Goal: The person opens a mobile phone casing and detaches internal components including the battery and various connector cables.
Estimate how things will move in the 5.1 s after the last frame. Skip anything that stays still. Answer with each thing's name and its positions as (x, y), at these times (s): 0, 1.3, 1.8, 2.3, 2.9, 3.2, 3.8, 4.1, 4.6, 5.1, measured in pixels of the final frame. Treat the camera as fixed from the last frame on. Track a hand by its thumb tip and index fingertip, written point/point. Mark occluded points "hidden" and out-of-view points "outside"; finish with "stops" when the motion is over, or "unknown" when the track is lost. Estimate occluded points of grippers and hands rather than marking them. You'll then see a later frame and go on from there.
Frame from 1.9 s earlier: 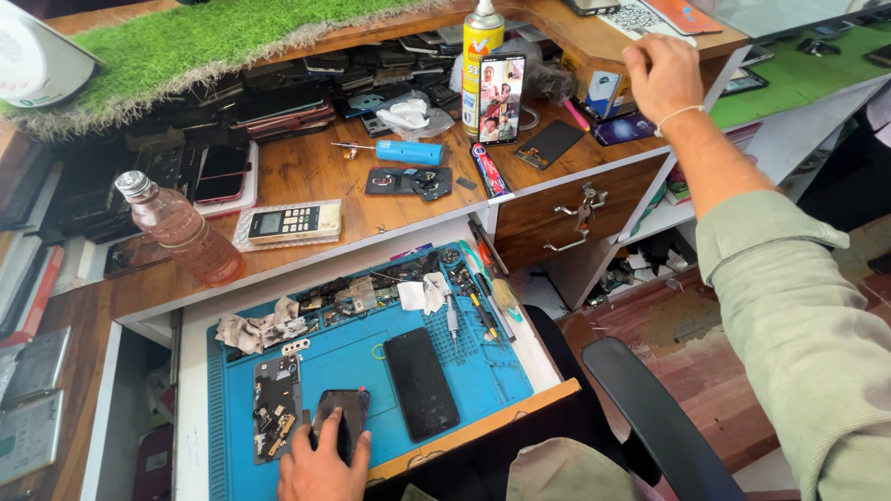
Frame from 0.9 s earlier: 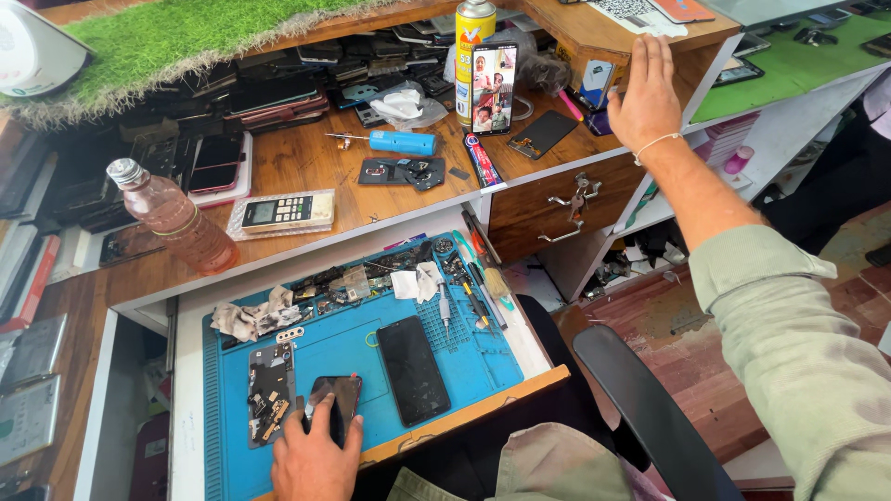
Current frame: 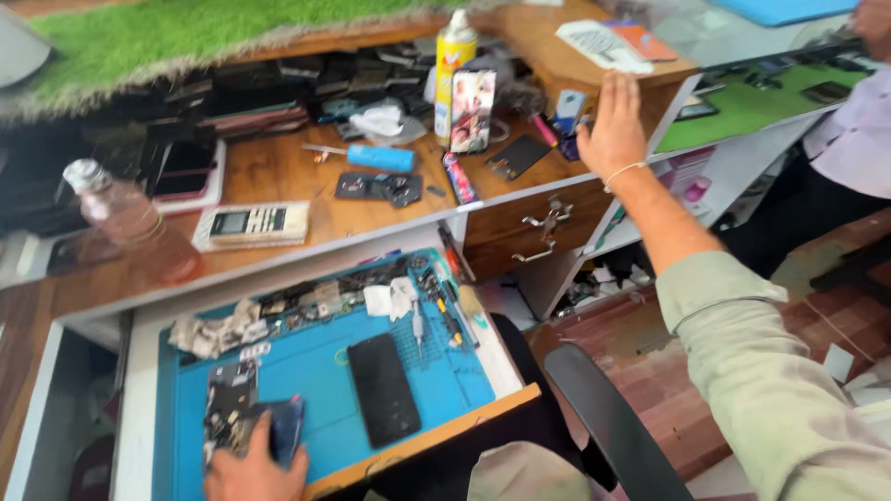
dark phone with worn screen and red tab: (274, 434) (184, 456) (136, 484) (215, 417) (229, 411) (220, 409) (214, 415) (210, 415) stops
left hand: (304, 455)/(267, 419) (217, 459)/(163, 441) (181, 481)/(117, 469) (247, 429)/(192, 411) (261, 416)/(208, 403) (261, 417)/(203, 410) (258, 419)/(195, 419) (257, 418)/(193, 418) (251, 421)/(189, 416) (247, 417)/(186, 414)

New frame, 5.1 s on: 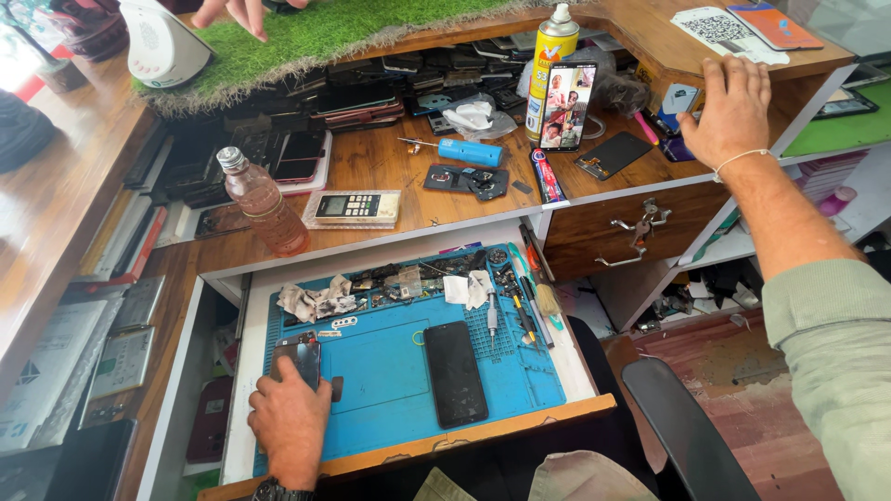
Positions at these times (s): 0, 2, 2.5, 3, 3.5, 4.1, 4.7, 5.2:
dark phone with worn screen and red tab: (297, 372) (346, 407) (358, 403) (349, 400) stops
red and blue glue tube: (547, 177) (547, 177) (547, 177) (547, 177) (547, 177) (547, 177) (547, 177) (519, 158)
left hand: (329, 381)/(282, 370) (370, 417)/(329, 392) (383, 408)/(341, 389) (378, 405)/(341, 392) (385, 411)/(347, 387) (378, 404)/(346, 391) stops
right hand: (680, 116)/(710, 71) (679, 130)/(701, 82) (682, 119)/(710, 71) (682, 128)/(712, 78) (689, 131)/(718, 91) (674, 124)/(700, 113) (623, 136)/(639, 111) (517, 182)/(522, 166)

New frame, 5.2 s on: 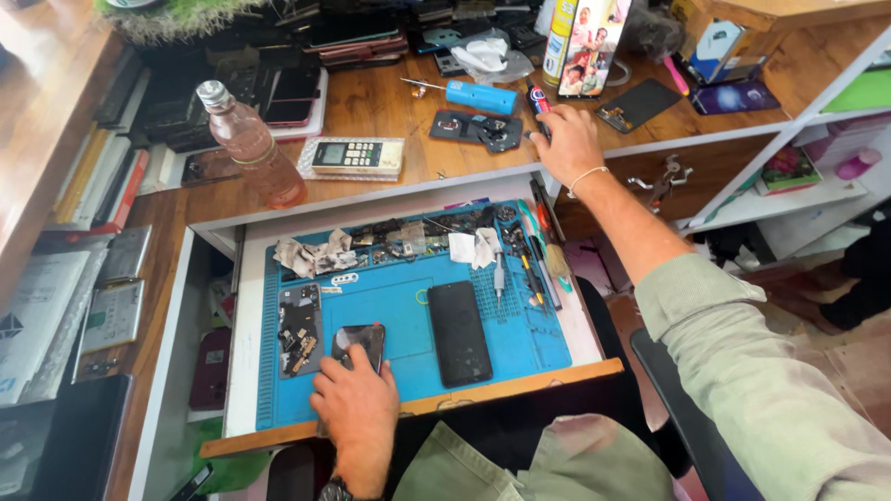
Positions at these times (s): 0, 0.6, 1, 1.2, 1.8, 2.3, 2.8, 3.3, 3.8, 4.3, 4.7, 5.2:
dark phone with worn screen and red tab: (356, 356) (357, 356) (355, 357) (356, 356) (356, 357) (357, 353) (372, 356) (376, 357) (361, 356) stops
dark phone back cover with camera frame: (476, 129) (479, 127) (472, 130) (465, 132) (454, 134) (451, 129) (459, 133) (455, 133) (453, 137) (453, 136) stops
right hand: (535, 137)/(542, 118) (500, 153)/(517, 116) (496, 158)/(506, 132) (493, 160)/(501, 136) (480, 153)/(483, 127) (478, 139)/(481, 123) (454, 155)/(457, 110) (451, 153)/(450, 109) (472, 139)/(471, 102) (479, 155)/(476, 126) (476, 149)/(482, 127) (477, 113)/(481, 91)

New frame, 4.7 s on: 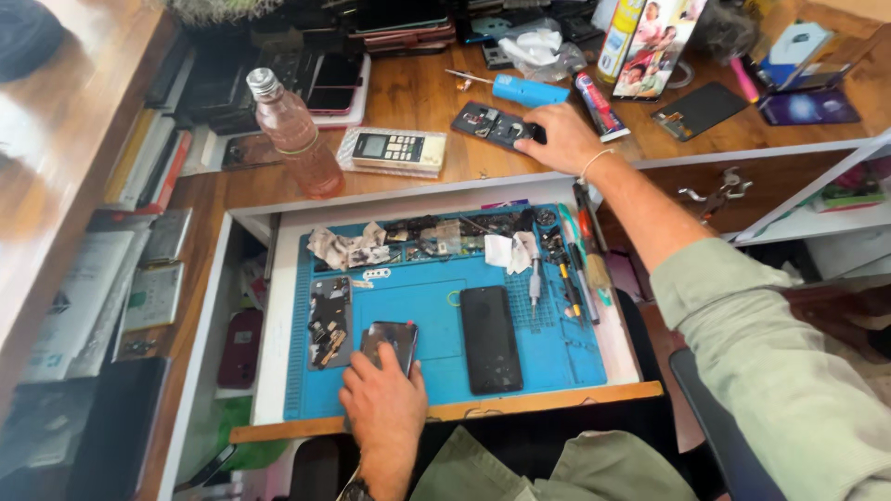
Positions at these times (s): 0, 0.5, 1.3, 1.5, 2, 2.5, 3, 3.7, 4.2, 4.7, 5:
dark phone with worn screen and red tab: (386, 356) (388, 355) (383, 355) (384, 356) (385, 355) (380, 354) (380, 355) (386, 388) (372, 373) stops
black smartphone with blue edges: (490, 340) (490, 340) (490, 340) (490, 340) (490, 340) (490, 340) (490, 340) (490, 340) (523, 347) (624, 380) (622, 388)
left hand: (416, 368)/(381, 353) (417, 367)/(381, 352) (414, 366)/(381, 354) (414, 365)/(380, 355) (414, 366)/(381, 356) (412, 363)/(378, 355) (410, 360)/(377, 354) (450, 362)/(400, 349) (511, 334)/(475, 328) (562, 326)/(562, 308) (573, 324)/(573, 310)
right hand: (521, 149)/(528, 127) (528, 113)/(534, 90) (531, 125)/(530, 68) (513, 167)/(519, 86) (518, 159)/(533, 83) (550, 176)/(567, 107) (594, 167)/(603, 150) (546, 382)/(544, 368) (572, 383)/(567, 358) (585, 344)/(570, 312) (593, 347)/(588, 294)

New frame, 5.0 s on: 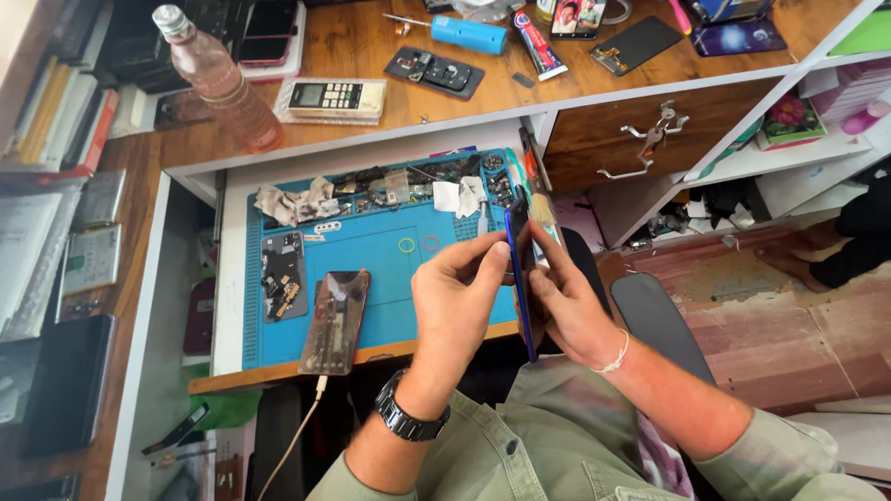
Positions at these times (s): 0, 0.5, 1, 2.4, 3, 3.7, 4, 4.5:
black smartphone with blue edges: (521, 278) (520, 272) (501, 283) (420, 273) (419, 273) (418, 275) (420, 272) (416, 280)
left hand: (503, 246)/(506, 235) (489, 249)/(490, 247) (462, 260)/(470, 263) (424, 240)/(401, 235) (423, 242)/(400, 239) (429, 247)/(405, 237) (428, 242)/(402, 237) (426, 238)/(393, 236)
right hand: (532, 273)/(529, 226) (524, 284)/(543, 216) (505, 297)/(520, 229) (488, 288)/(479, 271) (477, 293)/(471, 283) (473, 296)/(464, 294) (477, 286)/(471, 282) (467, 294)/(464, 287)

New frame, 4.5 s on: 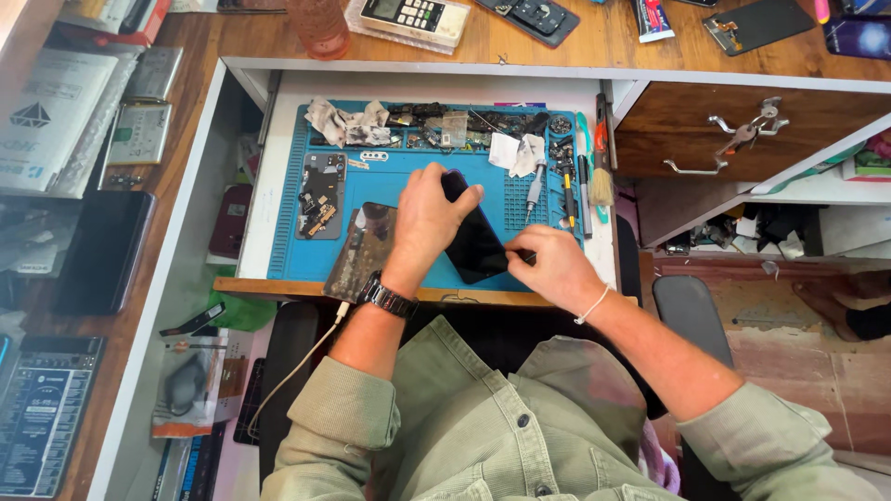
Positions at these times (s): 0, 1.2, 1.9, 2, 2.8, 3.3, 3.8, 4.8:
black smartphone with blue edges: (469, 230) (464, 231) (462, 231) (462, 230) (447, 236) (449, 239) (465, 241) (446, 249)
small SIM card tray: hidden hidden hidden hidden hidden (491, 253) (491, 247) (490, 231)
left hand: (480, 190)/(445, 181) (474, 189)/(435, 180) (471, 191)/(434, 186) (471, 191)/(434, 185) (456, 190)/(424, 187) (457, 194)/(423, 187) (464, 197)/(437, 196) (453, 232)/(425, 223)
right hand: (511, 258)/(509, 250) (499, 255)/(508, 248) (503, 253)/(512, 245) (502, 252)/(511, 245) (508, 244)/(503, 243) (501, 246)/(507, 251) (505, 237)/(497, 228) outside

